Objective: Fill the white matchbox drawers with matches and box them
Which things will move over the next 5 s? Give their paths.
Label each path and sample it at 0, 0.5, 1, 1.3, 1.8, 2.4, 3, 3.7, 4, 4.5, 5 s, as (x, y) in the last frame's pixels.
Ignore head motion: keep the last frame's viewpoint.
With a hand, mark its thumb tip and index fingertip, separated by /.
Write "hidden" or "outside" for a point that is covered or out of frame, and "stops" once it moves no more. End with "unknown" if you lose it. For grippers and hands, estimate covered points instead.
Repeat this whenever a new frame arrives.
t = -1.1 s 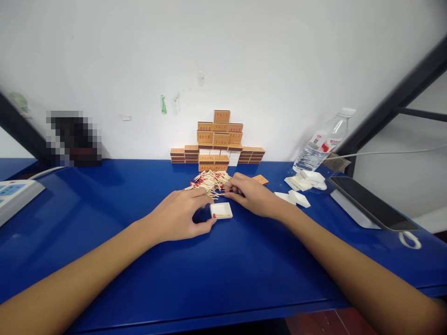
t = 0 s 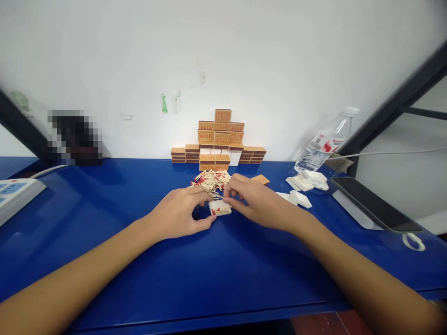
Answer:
small bunch of red-tipped matches: hidden hidden hidden hidden hidden hidden hidden (230, 179) (229, 179) (219, 202) (220, 205)
right hand: (227, 200)/(228, 205) (232, 207)/(236, 209) (228, 206)/(231, 211) (230, 206)/(231, 209) (238, 190)/(240, 194) (234, 189)/(234, 187) (226, 186)/(228, 183) (232, 180)/(234, 184) (231, 183)/(236, 187) (222, 203)/(222, 206) (230, 209)/(231, 204)

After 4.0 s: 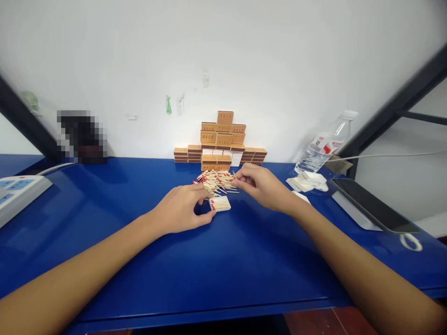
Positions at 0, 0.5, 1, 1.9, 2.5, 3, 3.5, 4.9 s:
small bunch of red-tipped matches: (231, 179) (221, 200) (222, 203) (219, 204) hidden hidden hidden hidden
left hand: (213, 211)/(211, 206) (214, 212)/(209, 209) (214, 213)/(211, 207) (214, 213)/(211, 208) (214, 213)/(209, 209) (211, 212)/(209, 183) (217, 207)/(211, 197) (218, 213)/(216, 205)
right hand: (233, 182)/(238, 187) (223, 201)/(224, 205) (231, 207)/(233, 203) (224, 203)/(225, 206) (218, 208)/(224, 211) (208, 209)/(212, 211) (231, 194)/(231, 197) (227, 203)/(231, 207)

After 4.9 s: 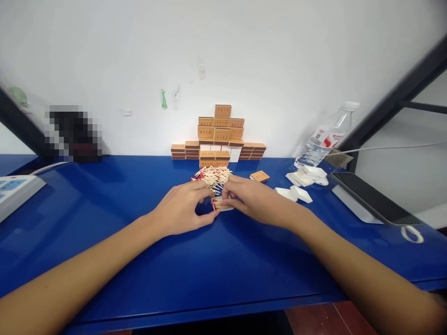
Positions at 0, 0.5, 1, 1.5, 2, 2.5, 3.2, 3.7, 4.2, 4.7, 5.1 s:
red-tipped wooden match: hidden hidden hidden (235, 183) (239, 182) (221, 205) (221, 204) hidden hidden hidden hidden
right hand: (226, 200)/(229, 204) (221, 204)/(219, 207) (228, 206)/(217, 214) (244, 185)/(240, 186) (247, 182)/(249, 186) (231, 205)/(232, 207) (231, 205)/(233, 207) (227, 200)/(232, 205) (226, 200)/(222, 205) (229, 203)/(232, 208) (227, 187)/(230, 183)

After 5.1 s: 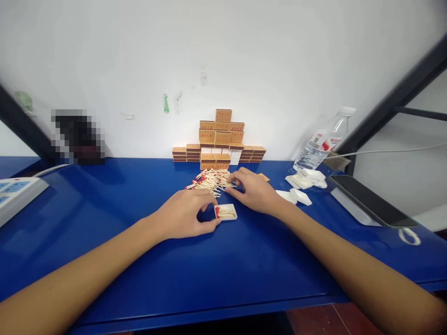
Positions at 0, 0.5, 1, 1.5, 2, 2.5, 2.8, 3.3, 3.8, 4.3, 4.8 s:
white matchbox drawer: (226, 212) (226, 210) (223, 206) (222, 207) (222, 207) (225, 199) (227, 206) (223, 206) stops
red-tipped wooden match: hidden (230, 190) (233, 187) (220, 205) (223, 205) hidden hidden hidden hidden hidden hidden
red-tipped wooden match: hidden hidden hidden hidden hidden (237, 189) (236, 194) (228, 195) (223, 204) (222, 206) hidden
left hand: (219, 219)/(217, 211) (217, 218)/(216, 210) (216, 215)/(213, 207) (215, 214)/(213, 207) (215, 214)/(212, 208) (215, 209)/(214, 201) (219, 214)/(216, 209) (217, 214)/(217, 205) (218, 213)/(218, 204) (216, 215)/(213, 208) (216, 215)/(213, 208)
right hand: (228, 188)/(231, 184) (233, 188)/(236, 191) (238, 187)/(242, 191) (228, 204)/(229, 208) (231, 203)/(235, 207) (242, 192)/(243, 193) (242, 192)/(245, 197) (234, 194)/(238, 198) (230, 202)/(228, 206) stops

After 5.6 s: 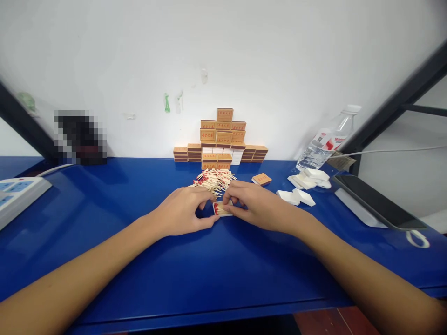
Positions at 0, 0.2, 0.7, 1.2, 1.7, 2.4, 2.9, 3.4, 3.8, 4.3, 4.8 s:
red-tipped wooden match: hidden hidden hidden hidden (228, 190) (234, 191) (220, 205) hidden hidden hidden hidden
red-tipped wooden match: hidden hidden hidden hidden hidden hidden hidden hidden (226, 190) (231, 193) (220, 206)
right hand: (226, 207)/(226, 210) (226, 207)/(225, 212) (239, 186)/(238, 189) (241, 189)/(242, 193) (228, 189)/(234, 190) (242, 190)/(245, 196) (226, 204)/(229, 210) (233, 191)/(233, 191) (230, 191)/(231, 192) (238, 191)/(240, 196) (226, 205)/(229, 209)

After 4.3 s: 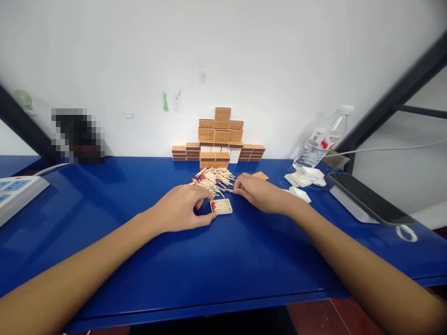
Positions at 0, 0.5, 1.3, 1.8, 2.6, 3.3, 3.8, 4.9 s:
red-tipped wooden match: (229, 191) (219, 203) (219, 202) (221, 206) hidden hidden hidden hidden
red-tipped wooden match: hidden hidden hidden hidden (219, 189) (220, 204) (220, 206) hidden
right hand: (236, 189)/(238, 193) (224, 202)/(228, 206) (223, 202)/(227, 205) (225, 204)/(229, 207) (222, 192)/(227, 190) (228, 202)/(233, 207) (224, 204)/(226, 208) (227, 197)/(228, 201)

